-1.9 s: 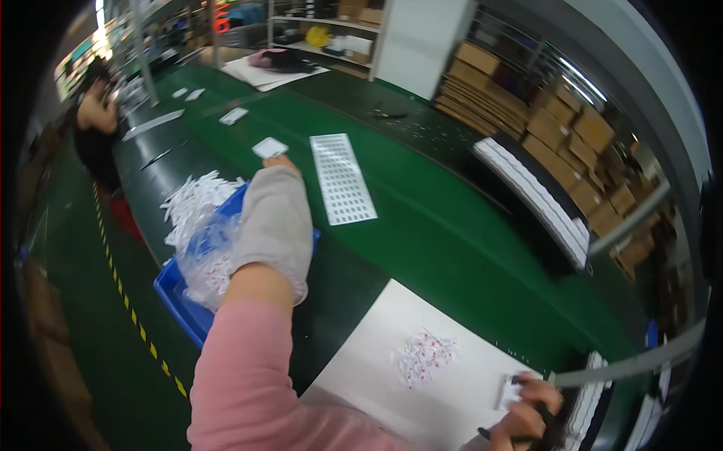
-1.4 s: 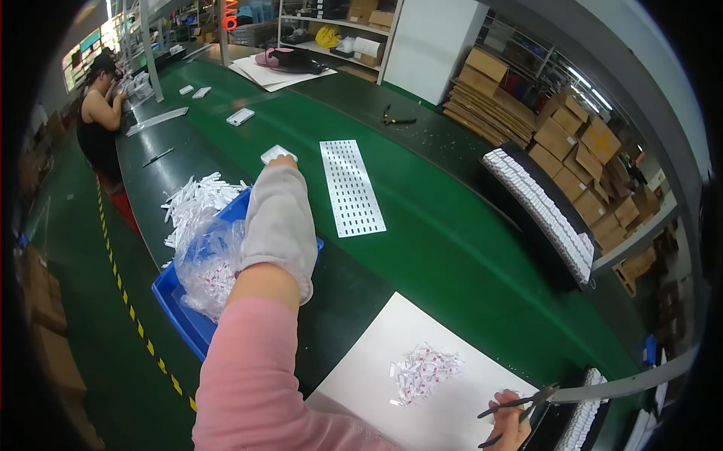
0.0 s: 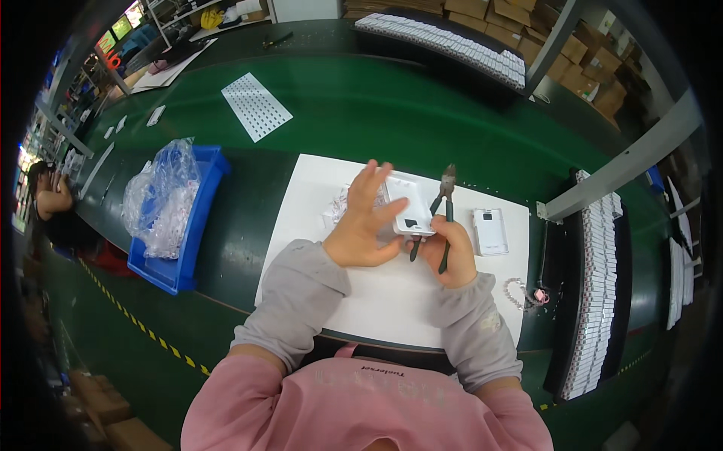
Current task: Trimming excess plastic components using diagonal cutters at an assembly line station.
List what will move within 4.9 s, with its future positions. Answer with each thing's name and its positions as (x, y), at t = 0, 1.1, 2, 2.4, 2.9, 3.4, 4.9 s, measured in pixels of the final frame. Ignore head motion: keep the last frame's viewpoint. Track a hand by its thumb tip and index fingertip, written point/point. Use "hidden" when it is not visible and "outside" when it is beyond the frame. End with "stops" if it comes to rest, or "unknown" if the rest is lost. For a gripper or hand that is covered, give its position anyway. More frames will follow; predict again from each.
white plastic casing: (411, 204) (313, 167) (390, 231) (393, 213) (409, 222) (404, 220) (392, 214)
green-handled diagonal cutters: (443, 205) (375, 215) (454, 205) (456, 207) (456, 210) (451, 209) (388, 238)
left hand: (401, 234)/(404, 192) (281, 165)/(320, 147) (383, 220)/(408, 205) (398, 213)/(397, 179) (415, 235)/(407, 183) (416, 241)/(409, 186) (353, 185)/(399, 180)
right hand: (437, 219)/(431, 224) (383, 235)/(387, 228) (420, 224)/(422, 223) (421, 233)/(421, 231) (420, 235)/(421, 231) (417, 231)/(419, 226) (391, 253)/(383, 278)

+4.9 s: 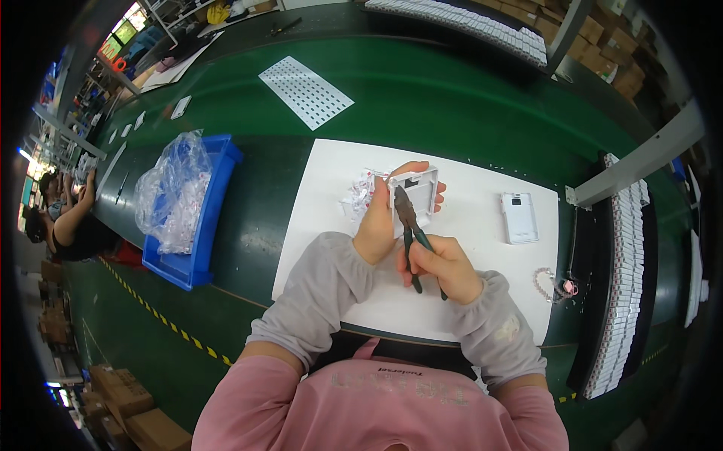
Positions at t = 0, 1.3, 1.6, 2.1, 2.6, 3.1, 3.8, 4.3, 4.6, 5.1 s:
white plastic casing: (415, 201) (384, 189) (406, 196) (511, 215) hidden hidden hidden hidden hidden hidden
green-handled diagonal cutters: (411, 228) (452, 226) (440, 260) (447, 278) hidden hidden hidden hidden hidden hidden
left hand: (371, 171)/(422, 164) (343, 174)/(384, 149) (363, 178)/(396, 151) (396, 187)/(444, 156) (455, 200)/(558, 203) (388, 175)/(488, 149) (431, 180)/(521, 161) (425, 182)/(515, 157) (457, 190)/(546, 171) (487, 191)/(572, 179)
right hand: (415, 244)/(406, 270) (435, 238)/(433, 258) (439, 259)/(463, 245) (502, 238)/(531, 224) (570, 264)/(585, 251) (572, 246)/(581, 239) (565, 288)/(580, 270) (563, 292)/(567, 282) (570, 294)/(573, 286) (579, 294)/(576, 282)

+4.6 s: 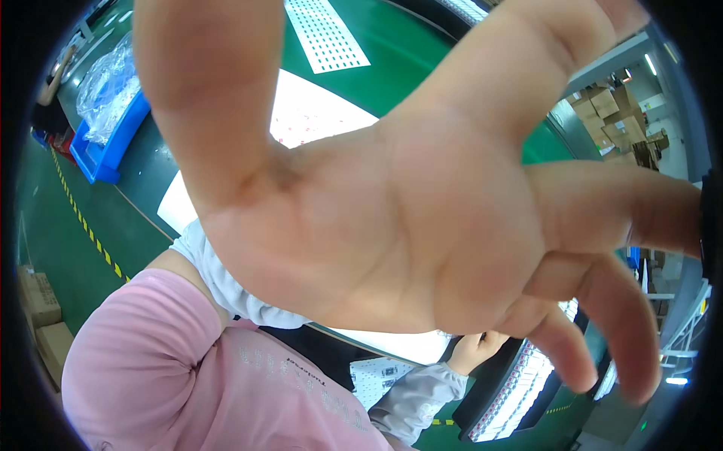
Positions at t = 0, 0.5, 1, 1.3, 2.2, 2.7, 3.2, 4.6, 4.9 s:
left hand: (351, 85)/(496, 97) (391, 91)/(537, 117) (364, 88)/(515, 102) (310, 60)/(463, 56) (132, 58)/(139, 11) unknown

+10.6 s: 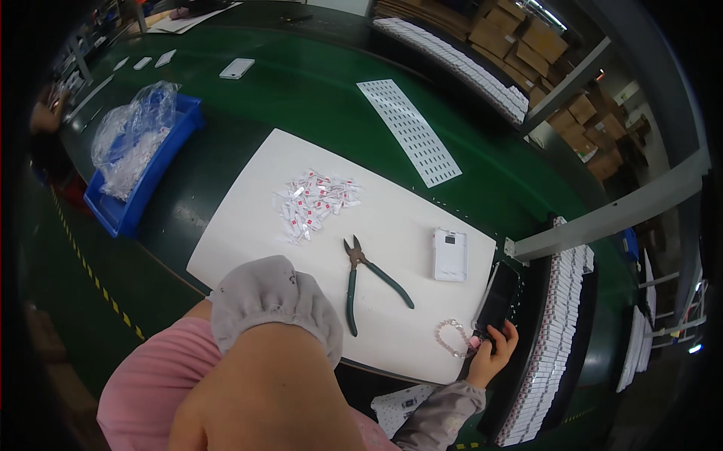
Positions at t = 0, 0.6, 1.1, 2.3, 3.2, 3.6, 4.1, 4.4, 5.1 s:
green-handled diagonal cutters: (365, 274) (365, 274) (365, 274) (365, 274) (365, 274) (367, 277) (424, 276) (425, 255) (346, 216)
white plastic casing: (236, 69) (236, 69) (236, 69) (236, 69) (236, 69) (236, 69) (267, 77) (285, 65) (282, 140)
right hand: (487, 344)/(489, 330) (500, 344)/(513, 328) (511, 333)/(518, 322) (481, 308)/(520, 301) (435, 310)/(454, 294) (367, 320)/(390, 287) (401, 301)/(415, 304) (400, 272)/(400, 255) (340, 237)/(341, 229)

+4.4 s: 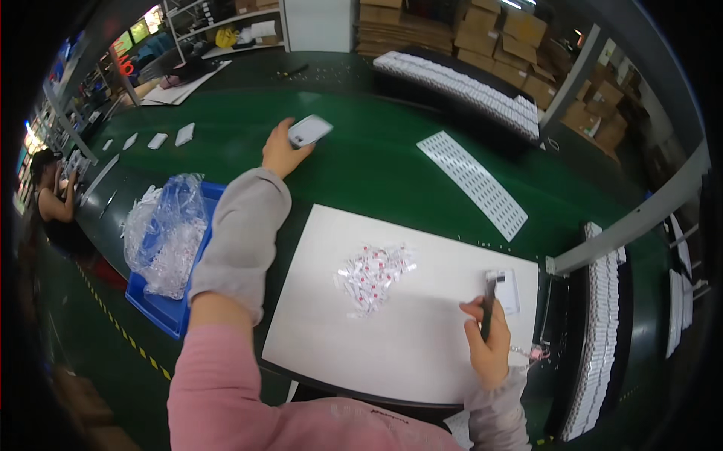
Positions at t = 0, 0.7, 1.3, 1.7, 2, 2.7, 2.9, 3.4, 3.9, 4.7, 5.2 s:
green-handled diagonal cutters: (488, 307) (409, 283) (450, 269) (469, 274) (465, 278) (458, 276) (440, 278) (410, 305) (406, 305) (403, 308) (413, 303)
white plastic casing: (308, 131) (334, 221) (380, 252) (415, 285) (421, 290) (419, 282) (416, 277) (406, 271) (407, 274) (404, 273) (409, 278)
small white and red plastic insert: hidden hidden (417, 282) (434, 292) (431, 293) (426, 280) hidden hidden hidden hidden hidden
left hand: (310, 150)/(292, 124) (302, 214)/(325, 196) (360, 231)/(390, 227) (417, 284)/(418, 248) (424, 300)/(423, 250) (422, 293)/(425, 251) (399, 274)/(423, 254) (372, 252)/(416, 243) (370, 253)/(415, 244) (370, 251)/(413, 243) (386, 256)/(421, 246)
right hand: (468, 323)/(465, 308) (407, 299)/(406, 292) (415, 295)/(421, 294) (434, 300)/(438, 297) (428, 308)/(432, 302) (421, 301)/(428, 291) (419, 299)/(424, 295) (410, 324)/(398, 322) (408, 326)/(393, 325) (412, 316)/(394, 337) (412, 324)/(398, 329)

